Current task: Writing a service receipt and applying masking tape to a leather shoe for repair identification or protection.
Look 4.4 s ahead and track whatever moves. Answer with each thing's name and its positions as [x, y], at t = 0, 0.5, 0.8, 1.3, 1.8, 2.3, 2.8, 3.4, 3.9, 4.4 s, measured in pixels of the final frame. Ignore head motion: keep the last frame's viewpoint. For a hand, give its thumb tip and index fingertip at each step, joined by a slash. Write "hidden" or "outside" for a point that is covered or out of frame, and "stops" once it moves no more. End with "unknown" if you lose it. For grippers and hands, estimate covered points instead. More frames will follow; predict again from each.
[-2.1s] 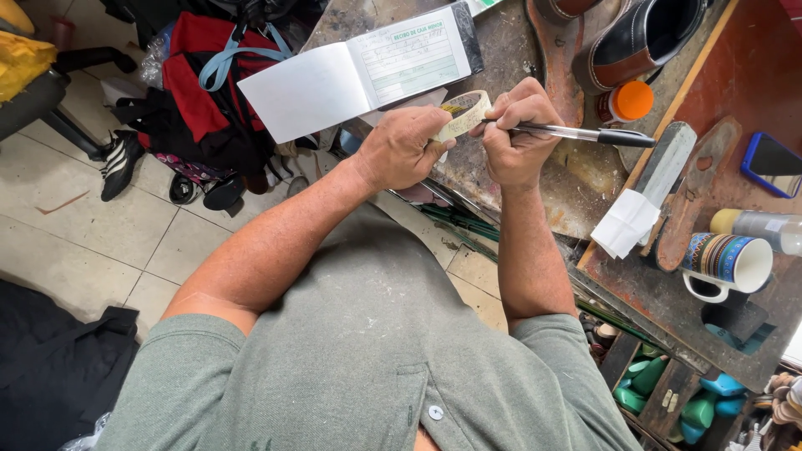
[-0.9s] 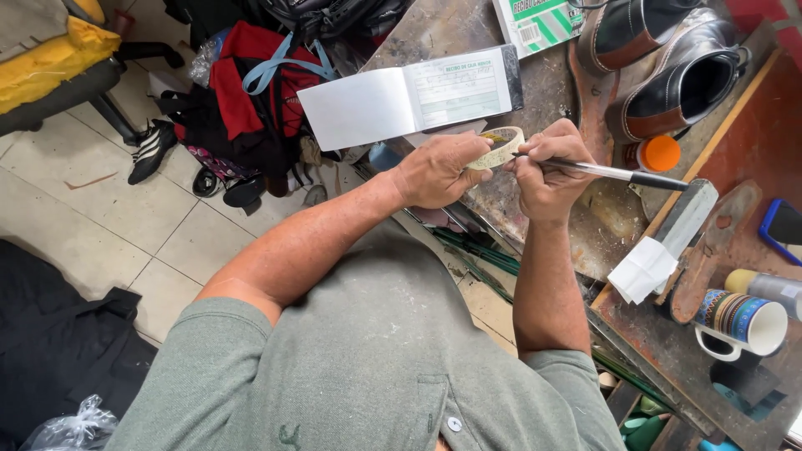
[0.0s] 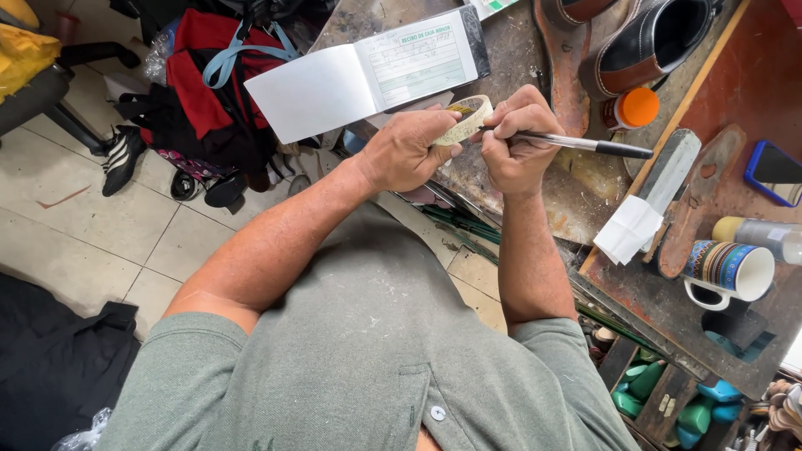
black ballpoint pen: [568, 142] [572, 139] [574, 139] [574, 140] [571, 139] [581, 137] [590, 146] [574, 150] [576, 150] [579, 144]
left hand: [460, 147]/[452, 143] [460, 147]/[444, 145] [459, 146]/[442, 145] [459, 145]/[443, 144] [460, 146]/[439, 145] [460, 147]/[465, 123] [460, 149]/[472, 122] [460, 142]/[475, 119] stops
right hand: [486, 125]/[502, 140] [491, 125]/[507, 135] [492, 127]/[508, 135] [497, 126]/[510, 132] [491, 129]/[502, 139] [501, 134]/[518, 135] [509, 132]/[523, 136] [496, 138]/[510, 145] [496, 136]/[511, 145] [501, 130]/[517, 140]

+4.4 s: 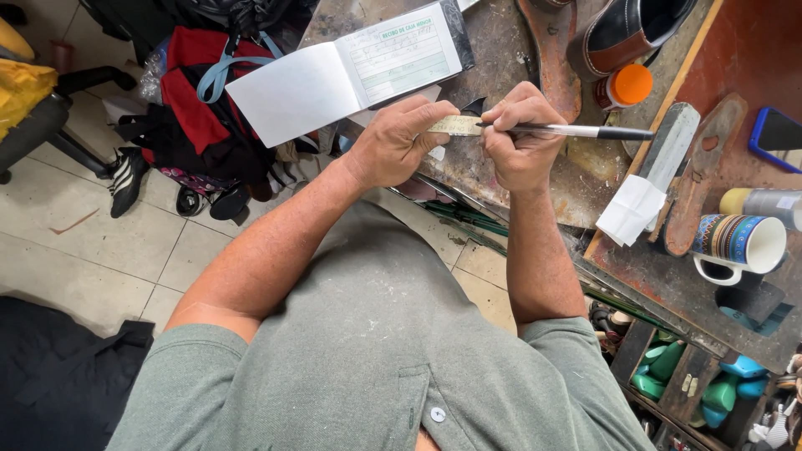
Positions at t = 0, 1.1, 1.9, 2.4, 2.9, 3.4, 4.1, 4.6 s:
masking tape roll: [454, 125] [442, 131] [443, 130] [446, 130] [446, 130] [454, 129] [473, 142] [461, 147]
black ballpoint pen: [566, 129] [559, 133] [554, 134] [556, 134] [557, 133] [506, 115] stops
left hand: [448, 134]/[460, 110] [445, 136]/[462, 116] [446, 132]/[461, 114] [448, 132]/[463, 115] [447, 133]/[463, 115] [451, 137]/[462, 120] [455, 151]/[442, 84] [425, 115]/[424, 69]
right hand: [487, 122]/[504, 131] [476, 134]/[490, 138] [472, 132]/[487, 138] [476, 128]/[493, 136] [479, 126]/[497, 134] [516, 169]/[523, 133] [477, 178]/[487, 162] [476, 179]/[469, 153]

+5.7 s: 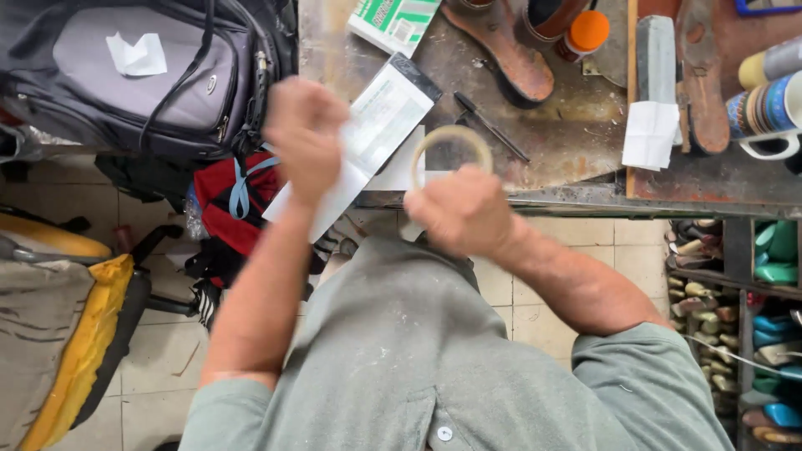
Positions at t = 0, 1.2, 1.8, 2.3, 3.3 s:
masking tape roll: [452, 160] [480, 147] stops
black and brown leather shoe: [554, 15] [554, 15] [554, 15] outside outside
black and brown leather shoe: [471, 5] [471, 5] [471, 5] [471, 5] outside
left hand: [337, 113]/[320, 92] [471, 79]/outside [433, 117]/[409, 58] [426, 144]/[415, 99] [399, 245]/[398, 210]
right hand: [414, 198]/[414, 195] outside outside outside outside

